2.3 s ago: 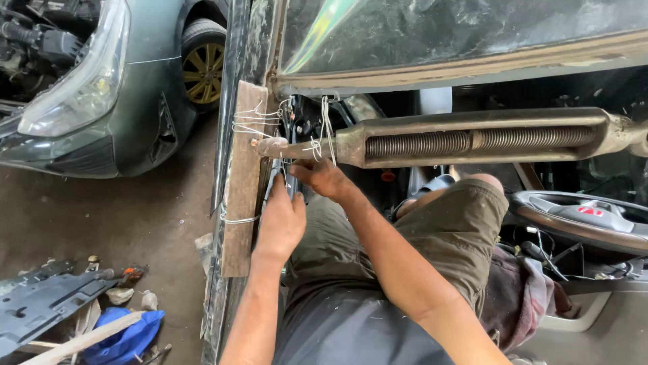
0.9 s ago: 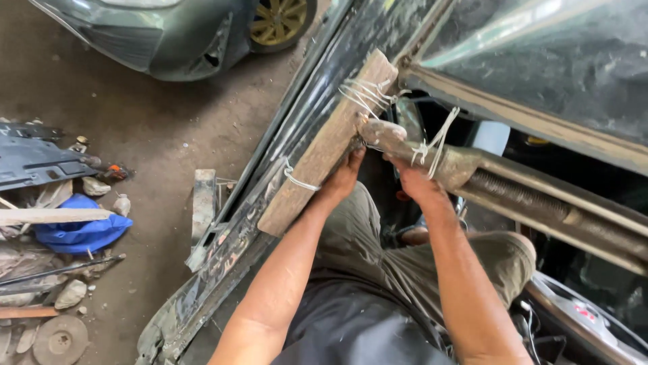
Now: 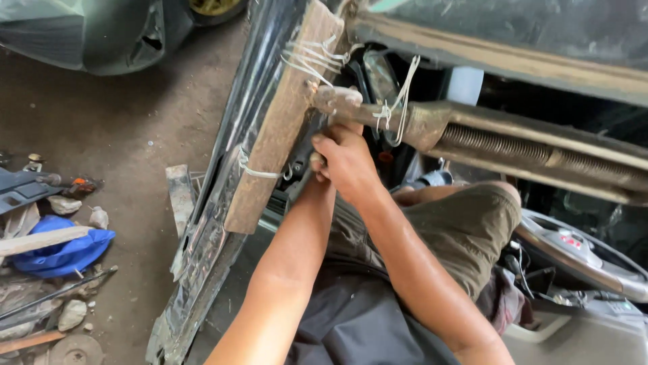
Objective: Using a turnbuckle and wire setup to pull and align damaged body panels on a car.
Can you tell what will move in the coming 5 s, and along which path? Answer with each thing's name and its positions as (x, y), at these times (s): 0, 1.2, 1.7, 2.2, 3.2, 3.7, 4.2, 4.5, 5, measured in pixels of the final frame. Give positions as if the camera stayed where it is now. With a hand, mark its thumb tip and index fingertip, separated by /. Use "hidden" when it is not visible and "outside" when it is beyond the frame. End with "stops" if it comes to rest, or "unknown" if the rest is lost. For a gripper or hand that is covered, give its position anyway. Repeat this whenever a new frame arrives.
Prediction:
long bent piece of silver wire: hidden (324, 115) (330, 108) (318, 109) (293, 154) (294, 151) (341, 127) hidden hidden
left hand: (319, 140)/(344, 102) (322, 167)/(305, 172) (315, 144)/(308, 139) (362, 126)/(357, 121) (374, 142)/(376, 146) (381, 147)/(385, 149) (332, 162)/(337, 165) (334, 165)/(332, 158) (340, 139)/(335, 135)
right hand: (316, 136)/(309, 140) (349, 132)/(346, 121) (353, 125)/(351, 134) (318, 134)/(324, 130) (347, 169)/(335, 168) (321, 158)/(313, 157) (356, 121)/(364, 108) (347, 133)/(349, 126) (328, 127)/(322, 111)

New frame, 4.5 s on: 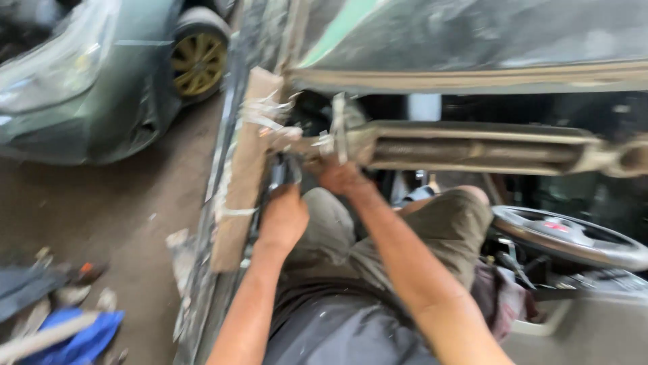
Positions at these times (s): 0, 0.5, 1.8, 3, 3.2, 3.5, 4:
left hand: (298, 197)/(296, 191) (299, 173)/(296, 171) (280, 151)/(292, 153) (287, 160)/(290, 161) (281, 160)/(286, 163) (286, 146)/(294, 155) (300, 144)/(311, 144)
right hand: (313, 168)/(315, 162) (291, 165)/(284, 153) (282, 147)/(280, 148) (300, 137)/(298, 141) (312, 132)/(315, 138) (293, 140)/(291, 141) (285, 158)/(283, 146)

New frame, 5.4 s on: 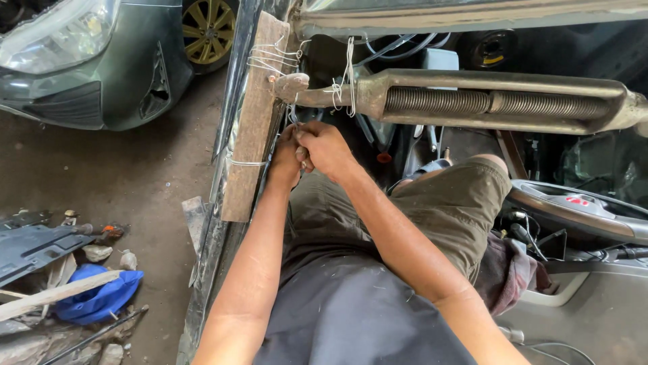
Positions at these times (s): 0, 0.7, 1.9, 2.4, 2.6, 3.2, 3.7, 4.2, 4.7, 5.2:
long bent piece of silver wire: (293, 117) (294, 119) (287, 146) (290, 142) (279, 166) (287, 153) (307, 116) (310, 93) (297, 116) (264, 143)
left hand: (303, 131)/(309, 130) (299, 142)/(308, 147) (301, 175)/(302, 182) (309, 162)/(309, 157) (314, 149)/(316, 155) (308, 168)/(304, 169) (318, 162)/(318, 177) (328, 154)/(330, 165) (332, 163)/(330, 173) (273, 206)/(290, 190)
right hand: (300, 132)/(296, 140) (297, 128)/(299, 126) (303, 144)/(305, 149) (295, 160)/(294, 169) (283, 188)/(282, 198) (313, 176)/(309, 186) (340, 129)/(332, 144) (344, 80)/(363, 83) (336, 130)/(352, 133) (289, 240)/(292, 225)

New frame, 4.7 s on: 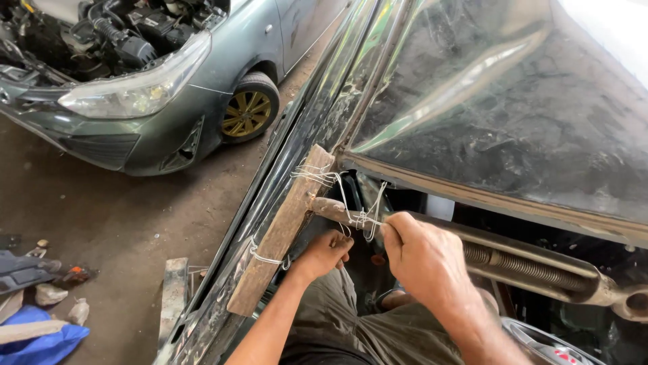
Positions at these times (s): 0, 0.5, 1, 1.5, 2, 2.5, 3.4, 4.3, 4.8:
large steel turnbuckle: (493, 258) (493, 258) (493, 258) (487, 249) (479, 251) (465, 256) (456, 247) (442, 241) (449, 242)
long bent piece of silver wire: (343, 198) (315, 212) (309, 218) (302, 220) stops
left hand: (352, 240)/(346, 248) (300, 267)/(316, 256) (292, 268)/(304, 258) (264, 292)/(286, 305) (339, 237)/(343, 228) (347, 222)/(347, 212) (348, 222)/(348, 214) (346, 220)/(341, 215) (350, 219)/(349, 212)
right hand: (385, 223)/(395, 228) (313, 304)/(317, 290) (347, 299)/(349, 289) (387, 251)/(397, 198) (367, 229)/(372, 213) (371, 244)/(379, 227) (374, 241)/(380, 226) (379, 244)/(380, 230) (374, 243)/(380, 219)

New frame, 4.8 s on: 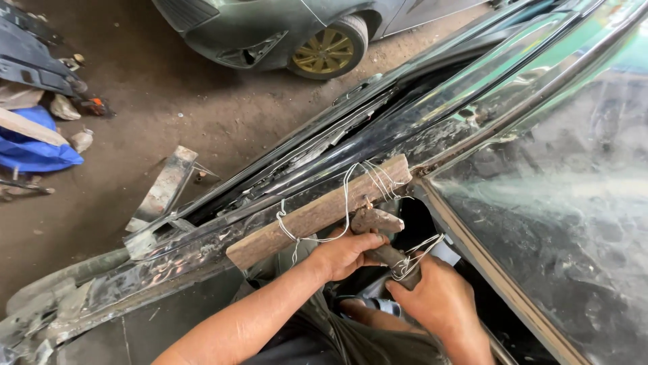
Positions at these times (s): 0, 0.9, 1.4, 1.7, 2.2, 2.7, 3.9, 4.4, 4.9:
large steel turnbuckle: (466, 335) (467, 340) (464, 324) (460, 313) (471, 350) (481, 345) outside outside outside
ball-peen hammer with yellow handle: hidden hidden hidden hidden hidden outside hidden (463, 291) (488, 291)
left hand: (381, 239)/(383, 229) (385, 249)/(394, 235) (384, 252)/(394, 239) (380, 246)/(391, 235) (381, 237)/(389, 227) (360, 236)/(369, 233) (391, 235)/(395, 236) (389, 240)/(401, 243) (392, 245)/(402, 246)
right hand: (393, 287)/(414, 266) (361, 238)/(381, 225) (357, 237)/(376, 223) (357, 232)/(376, 216) (356, 223)/(375, 206) outside unknown

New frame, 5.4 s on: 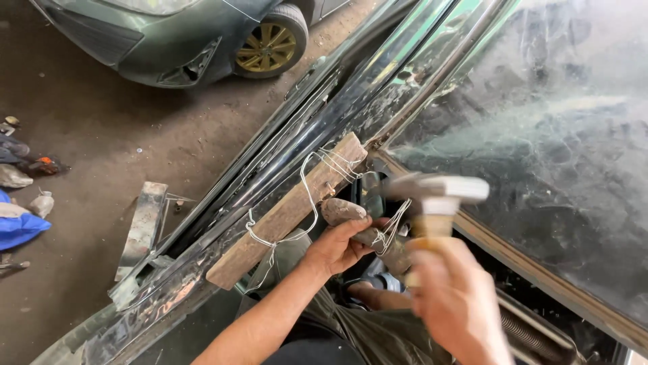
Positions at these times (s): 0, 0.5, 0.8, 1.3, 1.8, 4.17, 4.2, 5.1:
large steel turnbuckle: (496, 322) (483, 313) (474, 303) (485, 297) (482, 313) (464, 276) (466, 281) (486, 310)
ball-peen hammer with yellow handle: (432, 233) (400, 243) (559, 319) (460, 257) (451, 252) (476, 286) (476, 288) (474, 281)
left hand: (366, 220)/(378, 220) (365, 220)/(372, 219) (363, 219)/(371, 219) (362, 215)/(370, 213) (363, 212)/(371, 215) (371, 225)/(373, 214) (371, 226)/(374, 216) (329, 249)/(365, 253)
right hand: (419, 251)/(412, 246) (387, 259)/(390, 271) (446, 285)/(443, 275) (441, 273)/(432, 269) (443, 262)/(433, 255) (446, 283)/(448, 284) (446, 283)/(448, 284) (451, 289)/(446, 286)

